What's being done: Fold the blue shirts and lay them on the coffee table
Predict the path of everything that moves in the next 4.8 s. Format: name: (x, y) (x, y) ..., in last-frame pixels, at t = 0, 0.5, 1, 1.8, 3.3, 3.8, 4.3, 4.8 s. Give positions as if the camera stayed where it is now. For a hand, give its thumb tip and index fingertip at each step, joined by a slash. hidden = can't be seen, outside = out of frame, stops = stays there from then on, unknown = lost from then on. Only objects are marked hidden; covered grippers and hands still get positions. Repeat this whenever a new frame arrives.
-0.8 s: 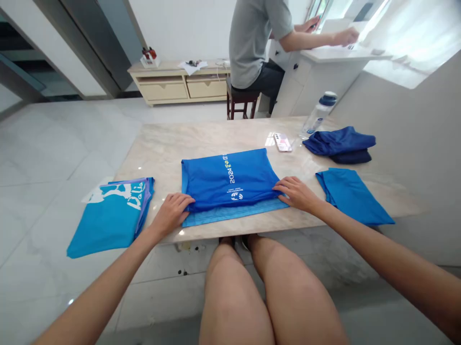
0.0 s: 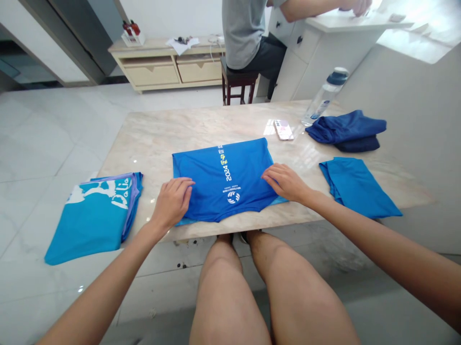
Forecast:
left hand: (193, 189)/(196, 184) (206, 171)/(204, 158) (190, 218)/(199, 203) outside outside/(185, 320) outside/(203, 326) outside/(202, 325) outside/(202, 325)
right hand: (263, 180)/(260, 182) (249, 174)/(248, 159) (283, 211)/(275, 190) outside/(359, 334) outside/(320, 298) outside/(322, 302) outside/(321, 305) outside/(322, 305)

